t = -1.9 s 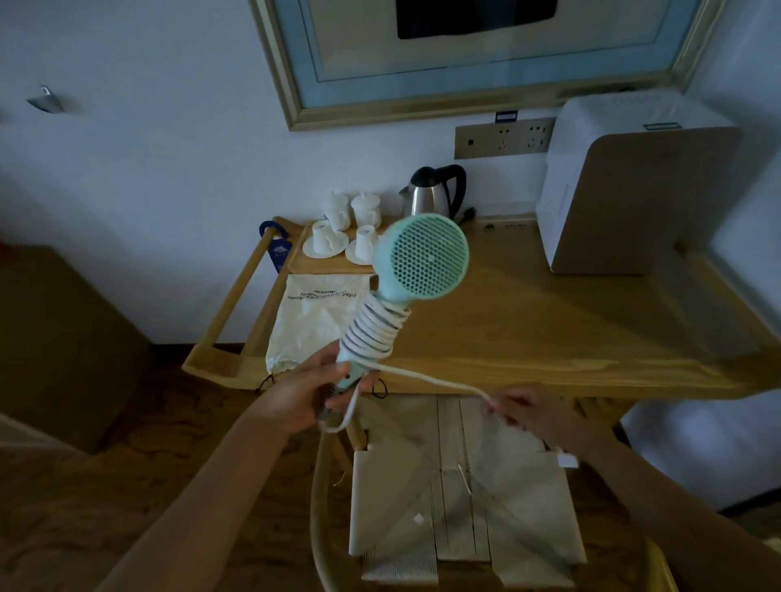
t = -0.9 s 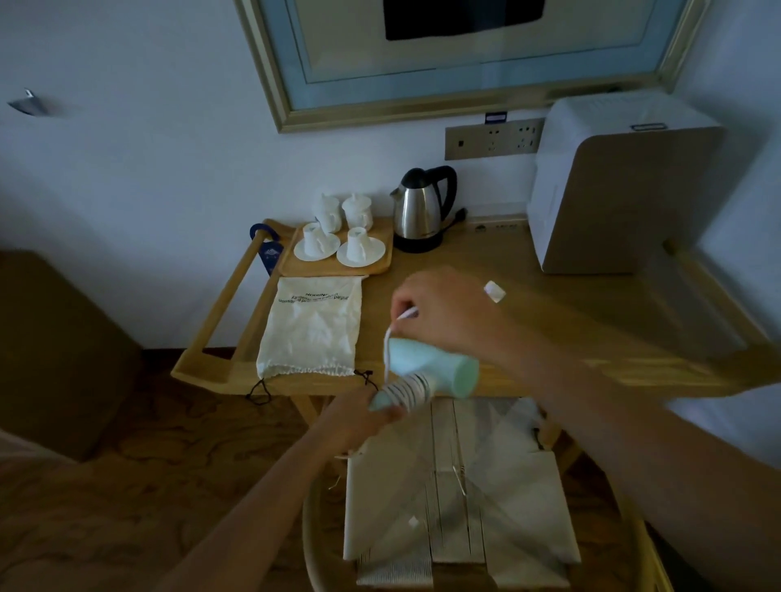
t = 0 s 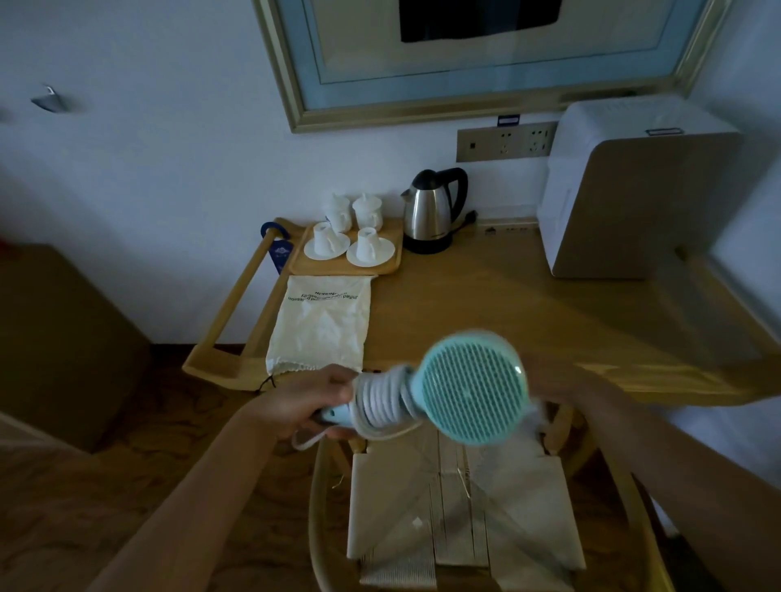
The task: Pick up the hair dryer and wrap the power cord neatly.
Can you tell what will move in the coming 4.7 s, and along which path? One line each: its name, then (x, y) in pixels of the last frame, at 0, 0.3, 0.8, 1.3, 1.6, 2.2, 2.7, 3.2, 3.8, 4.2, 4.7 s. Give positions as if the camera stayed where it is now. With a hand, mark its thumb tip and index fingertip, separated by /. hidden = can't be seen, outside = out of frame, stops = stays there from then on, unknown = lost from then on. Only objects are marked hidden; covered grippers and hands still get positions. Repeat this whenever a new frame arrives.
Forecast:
mint green hair dryer with white cord: (433, 394) (485, 454) (395, 335) (385, 311) (392, 309) (411, 315) (387, 307) (401, 301) (380, 298) (383, 289) (408, 297)
left hand: (362, 381)/(376, 412) (429, 444)/(416, 460) (368, 365)/(390, 391) (389, 354)/(419, 387) (377, 353)/(399, 379) (387, 353)/(417, 387) (377, 346)/(410, 369) (395, 350)/(431, 373) (381, 350)/(408, 366) (388, 342)/(412, 340) (402, 351)/(426, 361)
right hand: (472, 378)/(475, 387) (437, 339)/(435, 341) (422, 369)/(414, 365) (410, 422)/(400, 436) (433, 384)/(430, 402) (454, 405)/(456, 423) (442, 392)/(433, 395) (442, 385)/(434, 397) (411, 412)/(419, 402) (437, 398)/(427, 395) (410, 404)/(437, 398)

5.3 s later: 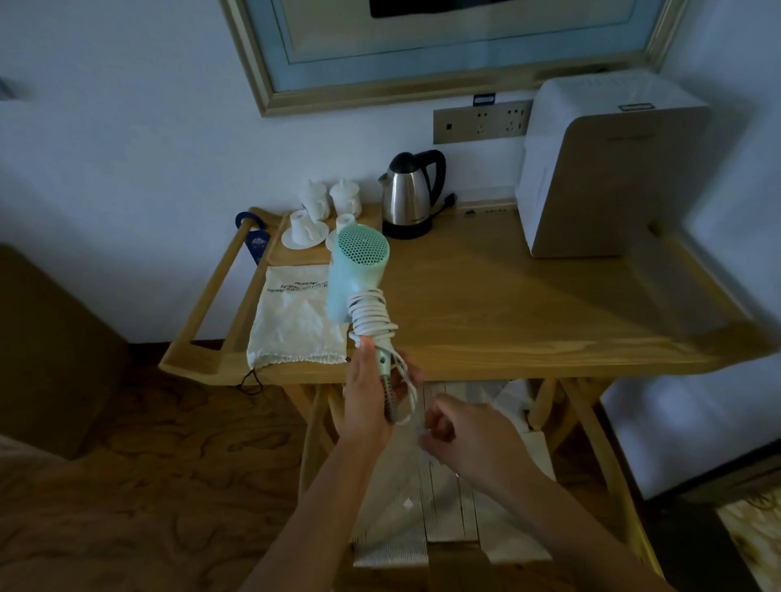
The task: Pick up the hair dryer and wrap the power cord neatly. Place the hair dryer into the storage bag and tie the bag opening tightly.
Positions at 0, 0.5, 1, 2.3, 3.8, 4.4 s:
mint green hair dryer with white cord: (362, 290) (419, 290) (461, 283) (450, 306) (438, 371) (450, 348)
white drawstring storage bag: (299, 315) (299, 315) (299, 315) (316, 298) (427, 287) (418, 287)
left hand: (368, 333)/(396, 338) (433, 357)/(428, 348) (446, 373)/(450, 381) (339, 352)/(329, 329) (400, 336)/(405, 331) (382, 340)/(398, 327)
right hand: (413, 440)/(423, 427) (400, 332)/(420, 306) (442, 315)/(449, 303) (441, 323)/(459, 314) (452, 389)/(447, 368) (457, 360)/(462, 344)

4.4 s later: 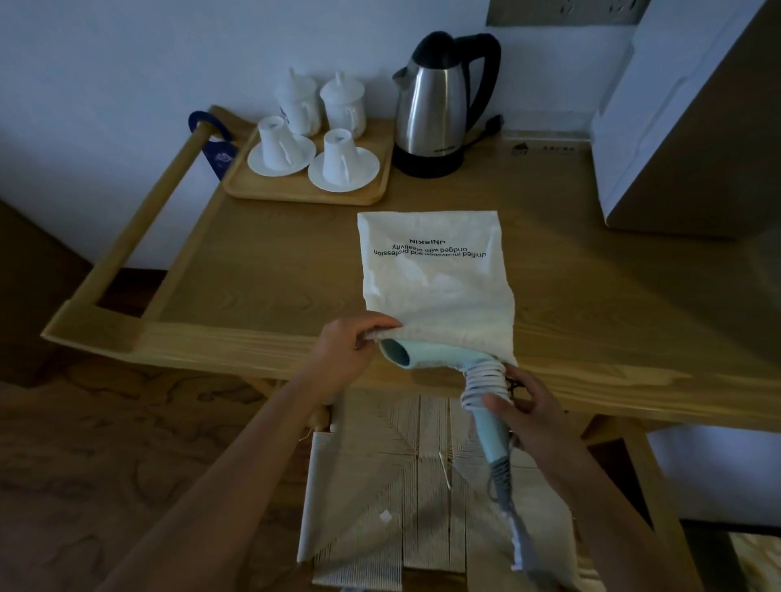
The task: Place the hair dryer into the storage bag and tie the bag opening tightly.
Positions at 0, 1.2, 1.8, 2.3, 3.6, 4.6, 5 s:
mint green hair dryer with white cord: (473, 370) (464, 355) (486, 331) hidden hidden hidden hidden
white drawstring storage bag: (438, 284) (425, 276) (468, 260) (460, 263) (447, 250) (458, 262) (459, 260)
left hand: (368, 340)/(396, 322) (457, 318)/(483, 295) (441, 314)/(429, 249) (410, 342)/(416, 346) (365, 337)/(386, 330) (464, 316)/(459, 265) (390, 341)/(386, 334)
right hand: (482, 395)/(492, 364) (452, 418)/(474, 382) (481, 345)/(496, 321) (467, 305)/(472, 296) (460, 340)/(459, 329) (505, 363)/(502, 355) (504, 365)/(503, 365)

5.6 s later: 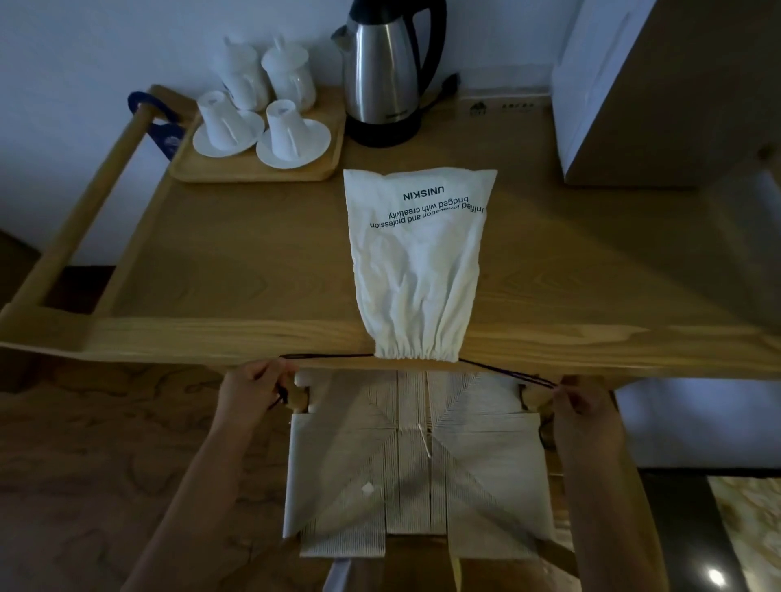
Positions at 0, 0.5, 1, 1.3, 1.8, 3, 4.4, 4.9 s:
white drawstring storage bag: (417, 261) (418, 265) (419, 262) (418, 262) (425, 263) (424, 251) (451, 292) (480, 305)
left hand: (281, 359)/(296, 373) (386, 352)/(388, 345) (382, 361)/(394, 370) (353, 358)/(359, 364) (345, 373)/(359, 378) (397, 167)/(409, 171) (373, 293)/(357, 261) (415, 281)/(405, 254)
right hand: (559, 390)/(553, 393) (461, 366)/(451, 360) (462, 359)/(456, 363) (490, 369)/(494, 367) (521, 378)/(521, 377) (441, 176)/(446, 165) (464, 292)/(486, 256) (502, 293)/(542, 258)

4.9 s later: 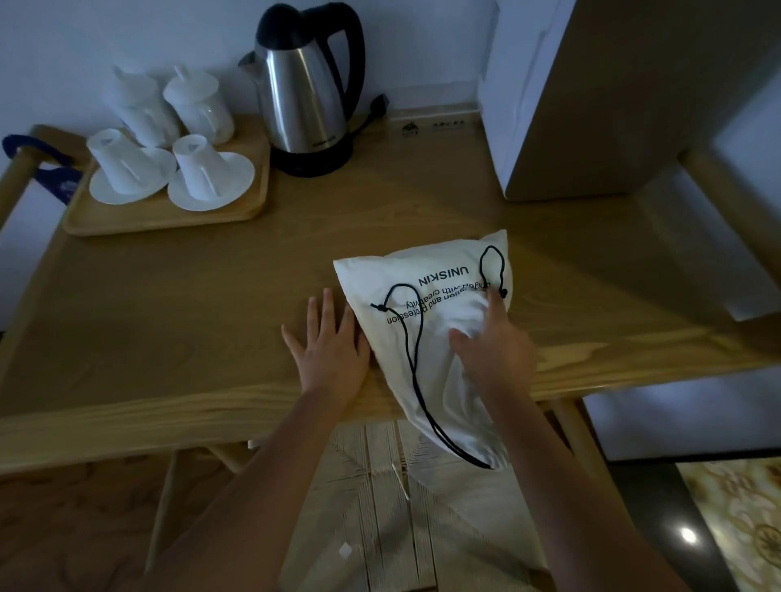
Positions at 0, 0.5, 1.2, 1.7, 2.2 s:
white drawstring storage bag: (437, 342) (579, 319) (622, 293) (620, 285) (625, 269)
left hand: (365, 324)/(350, 293) (422, 325)/(393, 287) stops
right hand: (459, 326)/(494, 284) (588, 290)/(625, 268) (645, 283)/(680, 252) (622, 309)/(639, 270) (619, 287)/(638, 251)

